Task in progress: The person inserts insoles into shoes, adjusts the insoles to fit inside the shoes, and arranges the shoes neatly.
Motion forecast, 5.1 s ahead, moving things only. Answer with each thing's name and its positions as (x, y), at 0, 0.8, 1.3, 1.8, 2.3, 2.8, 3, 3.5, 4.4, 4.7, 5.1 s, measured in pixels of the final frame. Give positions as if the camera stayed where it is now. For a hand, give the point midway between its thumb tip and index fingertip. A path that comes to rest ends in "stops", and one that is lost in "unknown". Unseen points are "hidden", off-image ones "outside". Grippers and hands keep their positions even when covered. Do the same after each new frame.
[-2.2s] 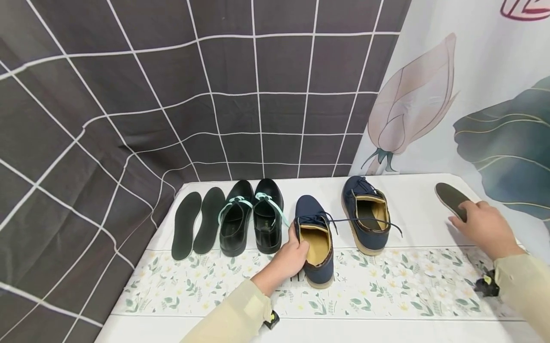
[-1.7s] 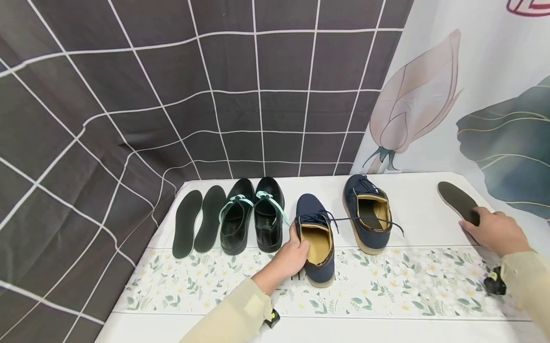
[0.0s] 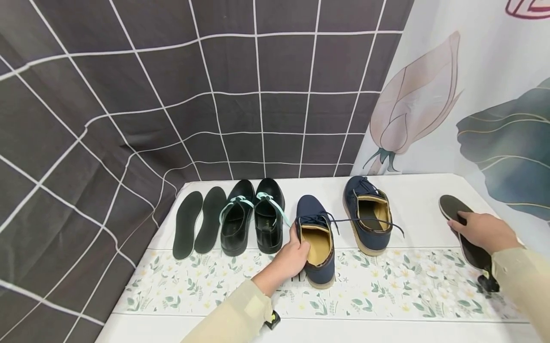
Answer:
dark olive insole: (464, 231) (453, 233) (443, 228) (423, 233) (389, 254) (365, 272) (359, 276) (339, 268) (327, 266) (324, 261) (323, 258)
right hand: (461, 222) (456, 228) (441, 220) (420, 223) (380, 242) (350, 258) (339, 261) (330, 256) (319, 254) (321, 272) (329, 280)

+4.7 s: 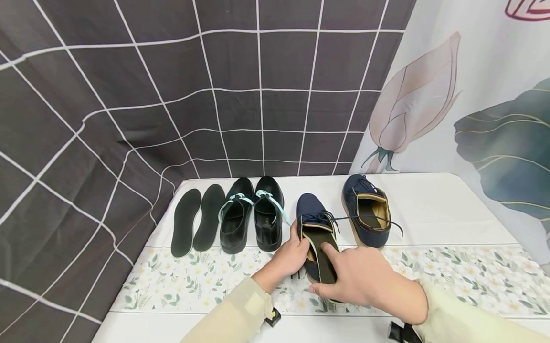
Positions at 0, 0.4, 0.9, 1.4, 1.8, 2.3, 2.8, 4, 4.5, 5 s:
dark olive insole: (325, 259) (324, 256) (323, 254) (318, 248) stops
right hand: (321, 270) (330, 278) (327, 276) (321, 252) (320, 252) (321, 259) (323, 260) (317, 271) (319, 279) (322, 287)

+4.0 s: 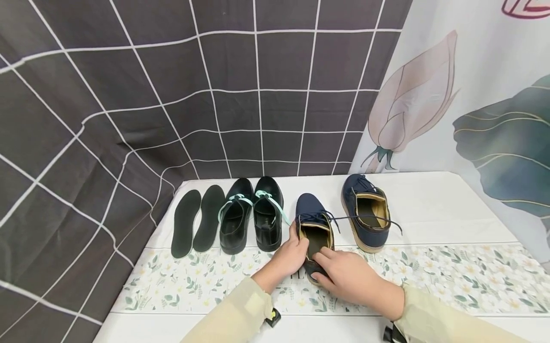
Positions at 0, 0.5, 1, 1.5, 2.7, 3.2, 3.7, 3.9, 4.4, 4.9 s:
dark olive insole: (317, 246) (317, 245) (320, 247) (322, 251) (389, 255) (420, 240) (447, 210) (437, 205) (404, 212) (402, 211)
navy shoe with tan lining: (315, 238) (315, 237) (316, 235) (317, 237) (375, 225) (402, 208) (440, 191) (432, 196) (401, 210) (398, 209)
left hand: (304, 226) (306, 226) (308, 229) (304, 231) (343, 240) (344, 246) (316, 263) (310, 266) (303, 272) (300, 273)
right hand: (317, 271) (318, 278) (321, 287) (326, 290) (396, 296) (429, 279) (455, 248) (441, 237) (413, 238) (408, 237)

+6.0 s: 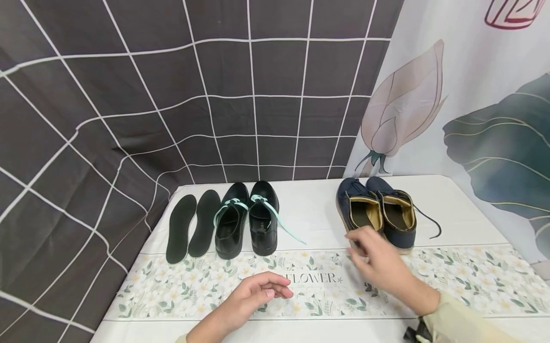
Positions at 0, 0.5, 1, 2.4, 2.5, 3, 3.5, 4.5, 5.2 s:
black shoe with mint laces: (264, 218) (264, 218) (264, 218) (266, 218) (270, 219) (288, 228) (299, 236) stops
left hand: (285, 289) (283, 292) (285, 298) (281, 298) (281, 297) (281, 289) (286, 284) (302, 247) (308, 233)
right hand: (351, 245) (289, 254) (262, 240) (272, 257) (276, 258) (295, 271) (306, 281) stops

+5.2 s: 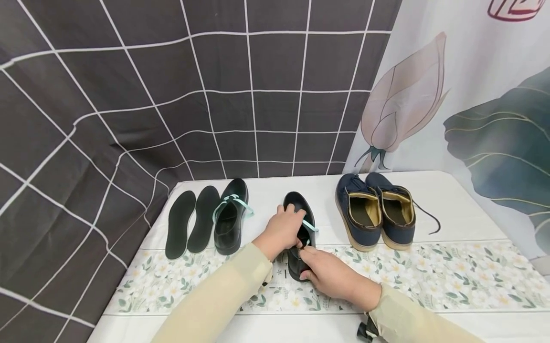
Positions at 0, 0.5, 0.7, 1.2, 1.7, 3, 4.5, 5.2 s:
left hand: (307, 230) (303, 221) (301, 220) (302, 221) (300, 220) (249, 210) (211, 218) (210, 216)
right hand: (304, 274) (303, 273) (303, 263) (308, 223) stops

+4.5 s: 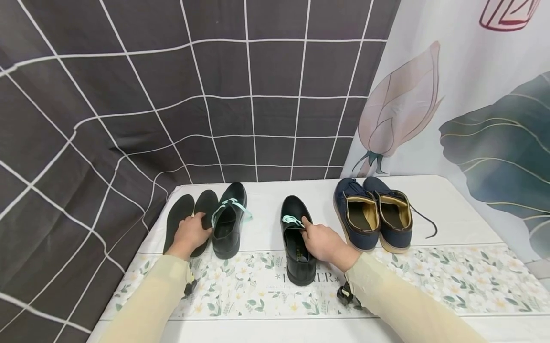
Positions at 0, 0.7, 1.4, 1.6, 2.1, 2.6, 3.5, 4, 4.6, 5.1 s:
black insole: (203, 223) (202, 229) (201, 229) (200, 229) (203, 227) (200, 227) (188, 244) (196, 250) (233, 268) (268, 281)
left hand: (209, 222) (208, 220) (208, 221) (207, 221) (209, 225) (205, 221) (198, 227) (208, 229) (253, 248) (287, 267)

